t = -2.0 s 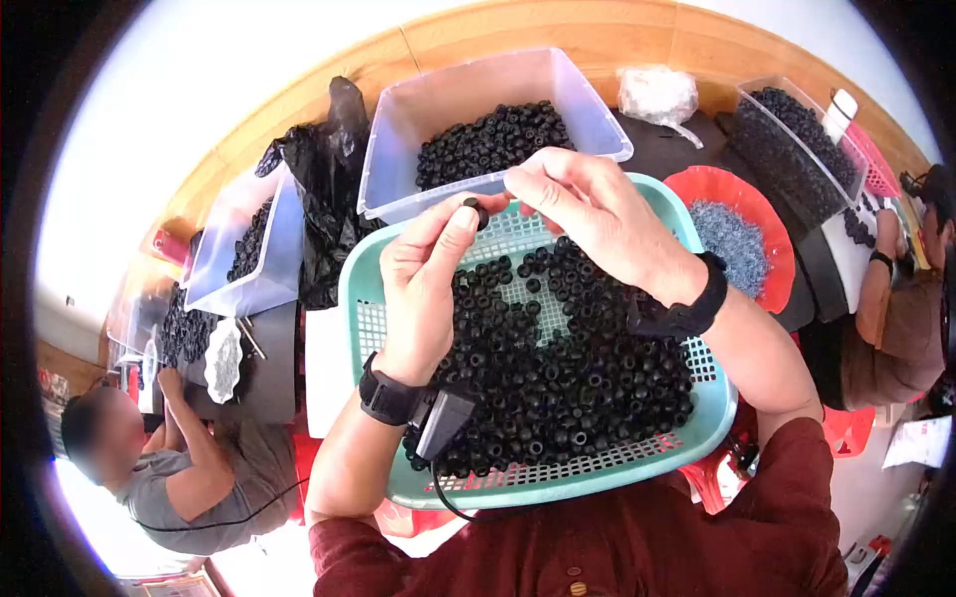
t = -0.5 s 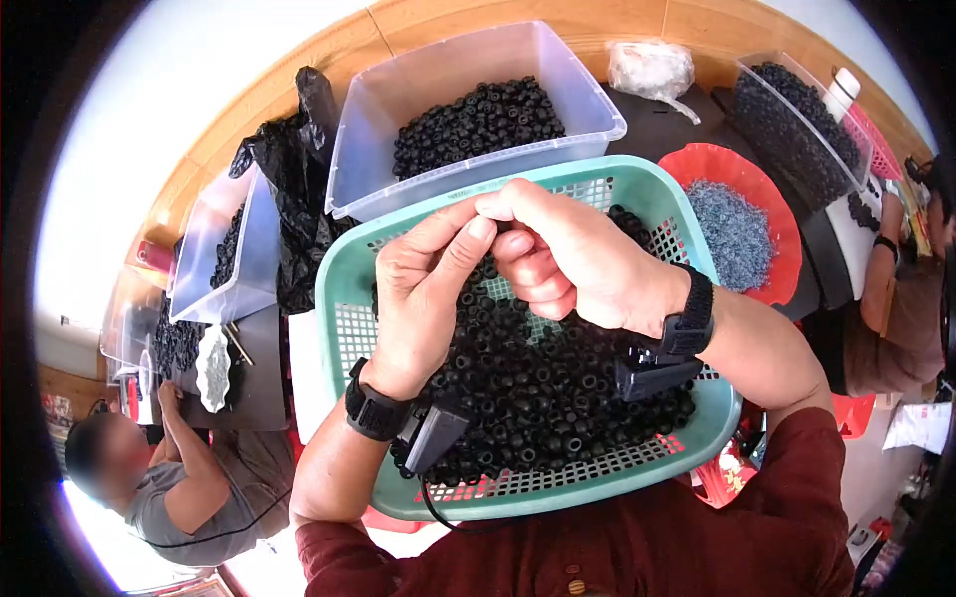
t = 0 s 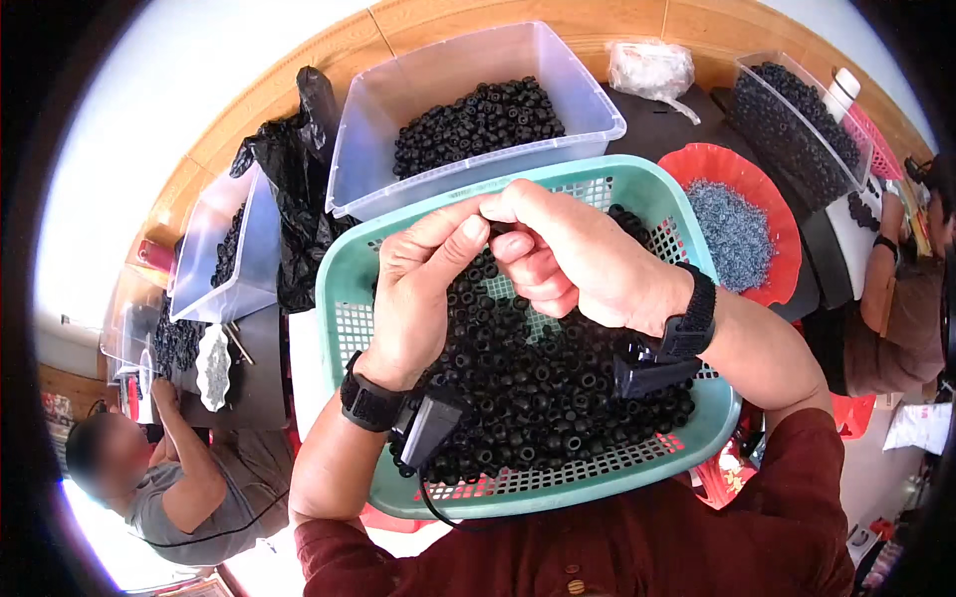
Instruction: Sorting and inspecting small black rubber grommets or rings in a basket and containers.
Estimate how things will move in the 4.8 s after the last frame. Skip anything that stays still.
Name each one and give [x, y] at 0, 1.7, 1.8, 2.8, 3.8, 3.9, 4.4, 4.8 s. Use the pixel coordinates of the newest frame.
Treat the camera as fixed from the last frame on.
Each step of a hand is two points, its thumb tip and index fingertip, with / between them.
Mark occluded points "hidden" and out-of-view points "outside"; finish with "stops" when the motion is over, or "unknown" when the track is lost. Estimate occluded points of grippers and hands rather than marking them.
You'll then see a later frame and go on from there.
left hand: [480, 226]/[496, 193] [500, 239]/[503, 211] [500, 239]/[504, 212] [500, 233]/[504, 214] [539, 271]/[504, 190] [551, 287]/[529, 187] [585, 326]/[573, 231] [588, 325]/[576, 243]
right hand: [489, 195]/[538, 244] [493, 208]/[534, 249] [495, 208]/[531, 249] [613, 30]/[602, 56] [495, 235]/[503, 222] [492, 247]/[501, 233] [512, 295]/[506, 289] [519, 316]/[504, 307]

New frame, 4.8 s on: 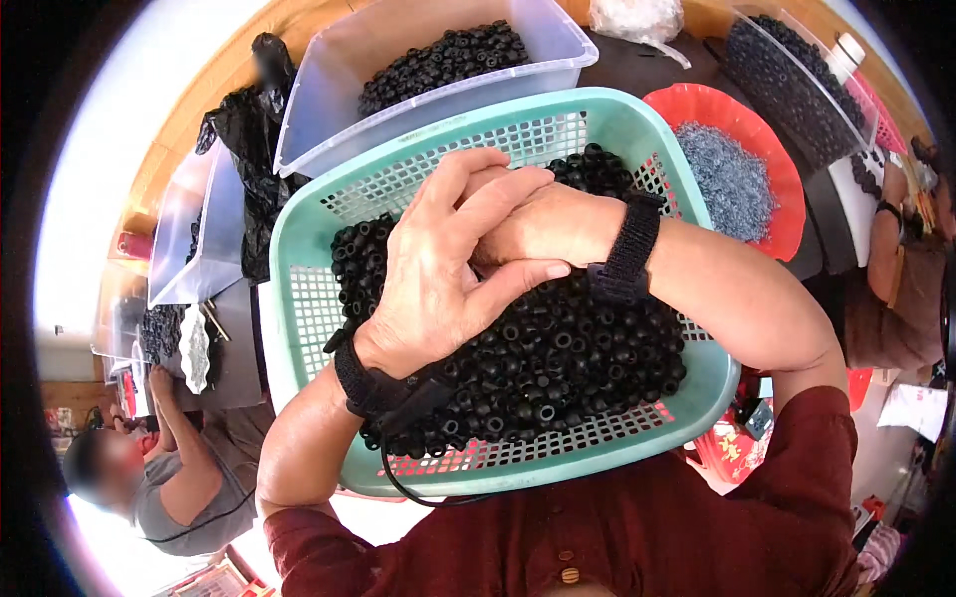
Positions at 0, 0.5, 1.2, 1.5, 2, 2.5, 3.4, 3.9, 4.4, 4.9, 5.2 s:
black rubber grommet: hidden hidden hidden hidden [470, 181] [435, 154] [422, 160] [439, 164] [436, 155] [388, 130] [390, 131]
left hand: [559, 277]/[541, 180] [554, 270]/[554, 184] [465, 213]/[470, 201] [486, 235]/[486, 216] [478, 195]/[475, 182] [430, 166]/[445, 136] [425, 170]/[425, 125] [443, 177]/[427, 121] [442, 174]/[431, 119] [374, 143]/[388, 108] [367, 139]/[388, 107]
right hand: [487, 268]/[472, 260] [476, 267]/[456, 260] [502, 199]/[505, 198] [499, 207]/[504, 206] [479, 164]/[491, 161] [457, 137]/[470, 137] [456, 132]/[450, 133] [455, 149]/[432, 118] [444, 146]/[441, 146] [486, 247]/[481, 239] [477, 253]/[474, 248]

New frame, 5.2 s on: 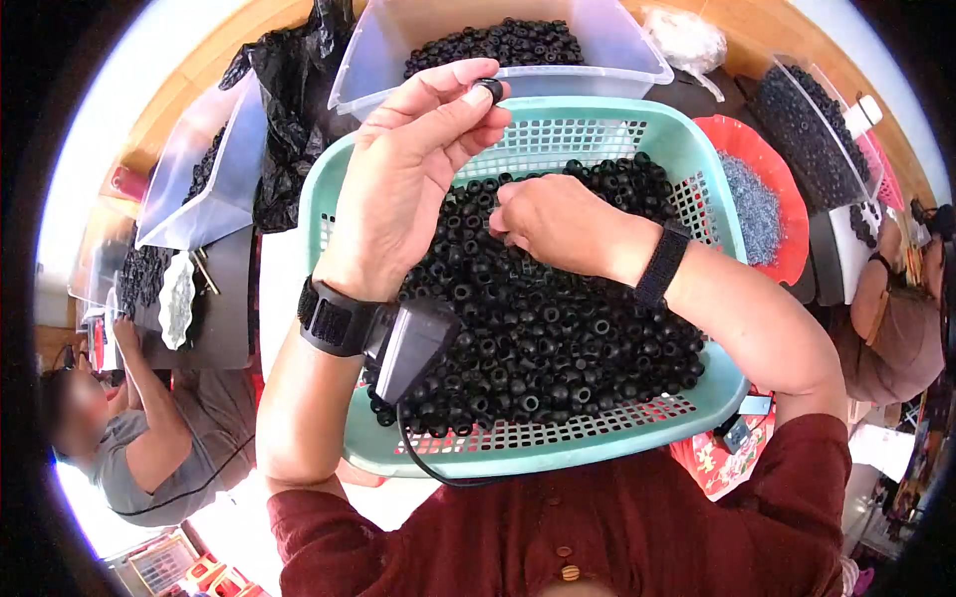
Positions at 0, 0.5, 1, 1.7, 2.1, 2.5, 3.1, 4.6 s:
black rubber grommet: [488, 91] [490, 100] [518, 116] [522, 128] [506, 133] [517, 120] [524, 123] [525, 123]
left hand: [467, 92]/[488, 69] [476, 101]/[483, 71] [508, 124]/[503, 77] [504, 112]/[511, 86] [494, 113]/[500, 82] [499, 114]/[503, 84] [513, 127]/[513, 98] [520, 129]/[520, 93]
right hand: [514, 236]/[510, 231] [523, 171]/[519, 167] [540, 91]/[522, 77] [530, 102]/[517, 94] [524, 109]/[518, 102] [533, 115]/[529, 105] [538, 100]/[548, 106] [550, 111]/[553, 107]

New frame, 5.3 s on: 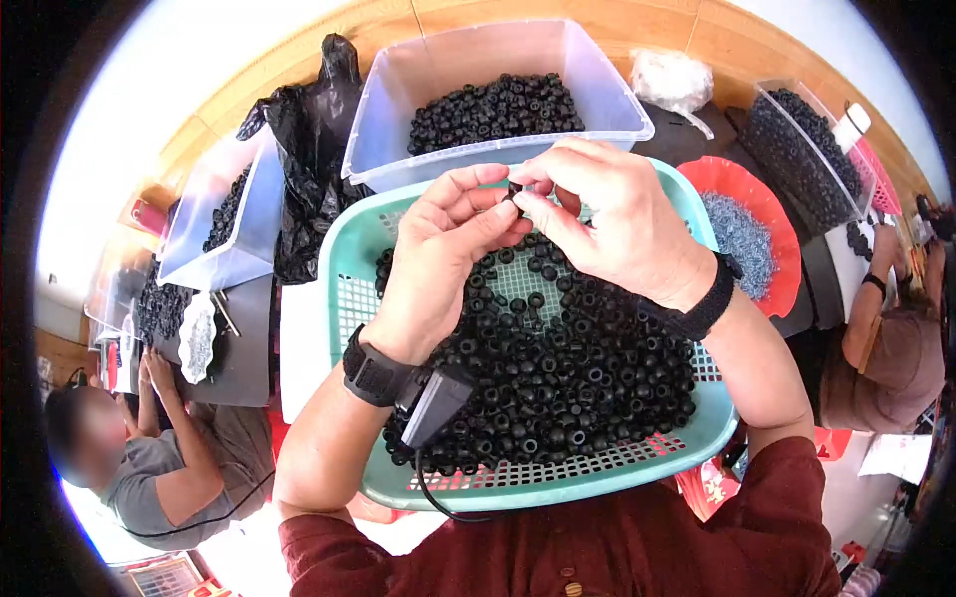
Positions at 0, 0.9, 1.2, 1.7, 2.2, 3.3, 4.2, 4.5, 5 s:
black rubber grommet: [514, 199] [509, 209] [508, 218] [513, 214] [519, 210] [489, 176] [508, 197] [524, 200] [565, 141]
left hand: [505, 207]/[504, 174] [493, 200]/[504, 178] [492, 202]/[512, 210] [502, 197]/[514, 203] [510, 212]/[525, 207] [485, 184]/[505, 173] [510, 212]/[521, 184] [516, 217]/[525, 180] [502, 186]/[507, 151]
right hand: [532, 204]/[541, 187] [522, 231]/[525, 198] [518, 237]/[530, 215] [516, 227]/[532, 201] [518, 225]/[524, 194] [519, 192]/[526, 155] [520, 176]/[503, 232] [528, 167]/[568, 225] [588, 119]/[608, 188]

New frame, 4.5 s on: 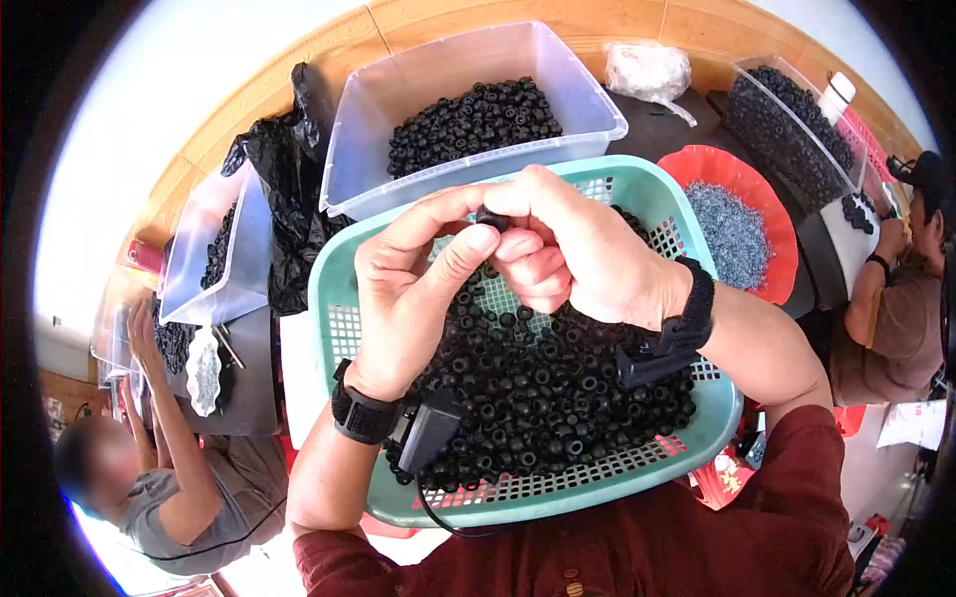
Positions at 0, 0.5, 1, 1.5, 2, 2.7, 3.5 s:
black rubber grommet: [491, 219] [526, 155] hidden hidden hidden hidden hidden
black rubber grommet: hidden hidden hidden [490, 253] [457, 215] [451, 208] [455, 207]
left hand: [486, 237]/[492, 198] [470, 207]/[474, 170] [509, 312]/[513, 290] [486, 250]/[492, 237] [455, 214]/[464, 198] [449, 211]/[459, 192] [442, 212]/[451, 193]
right hand: [490, 187]/[538, 241] [547, 129]/[576, 198] [508, 159]/[527, 168] [527, 253]/[530, 247] [510, 287]/[503, 272] [541, 328]/[519, 316] [710, 217]/[716, 170]

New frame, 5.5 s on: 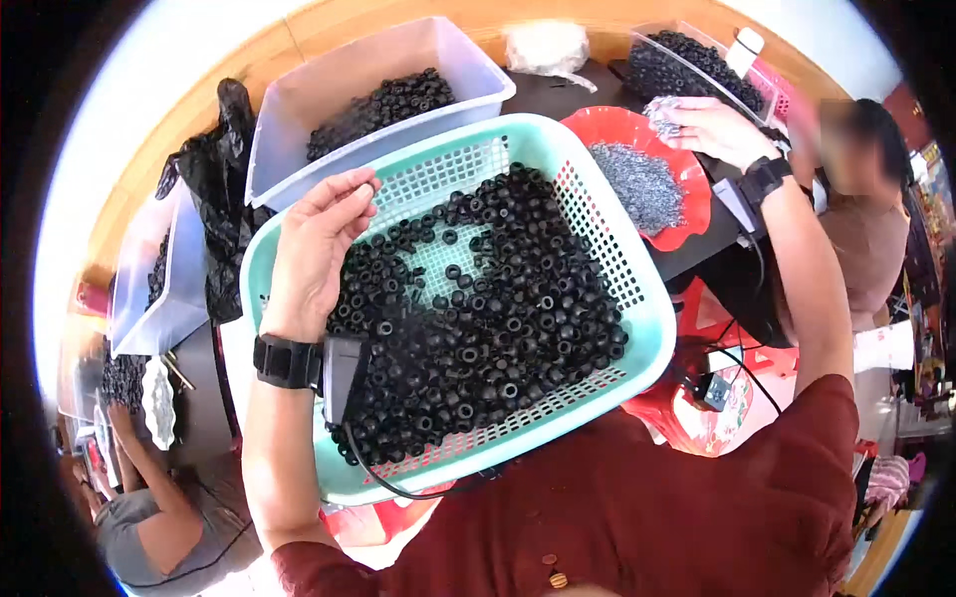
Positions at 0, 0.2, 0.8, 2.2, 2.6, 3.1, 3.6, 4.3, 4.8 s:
black rubber grommet: hidden hidden hidden hidden [393, 203] [386, 191] [393, 195] [370, 172] [378, 175]
handful of small translucent blue parts: [663, 116] [635, 81] [428, 230] [435, 264] stops
left hand: [362, 189]/[369, 174] [361, 189]/[369, 174] [360, 183]/[368, 169] [384, 192]/[401, 193] [381, 189]/[395, 191] [379, 199]/[387, 170] [383, 201]/[387, 168] [353, 177]/[366, 154] [363, 178]/[378, 157]
right hand: [668, 109]/[651, 109] [649, 75]/[620, 74] [423, 222]/[419, 218] [408, 158]/[402, 158] [407, 181]/[415, 177] [416, 146]/[413, 145] [413, 178]/[409, 174] [467, 235]/[478, 236] [475, 248]/[479, 243]

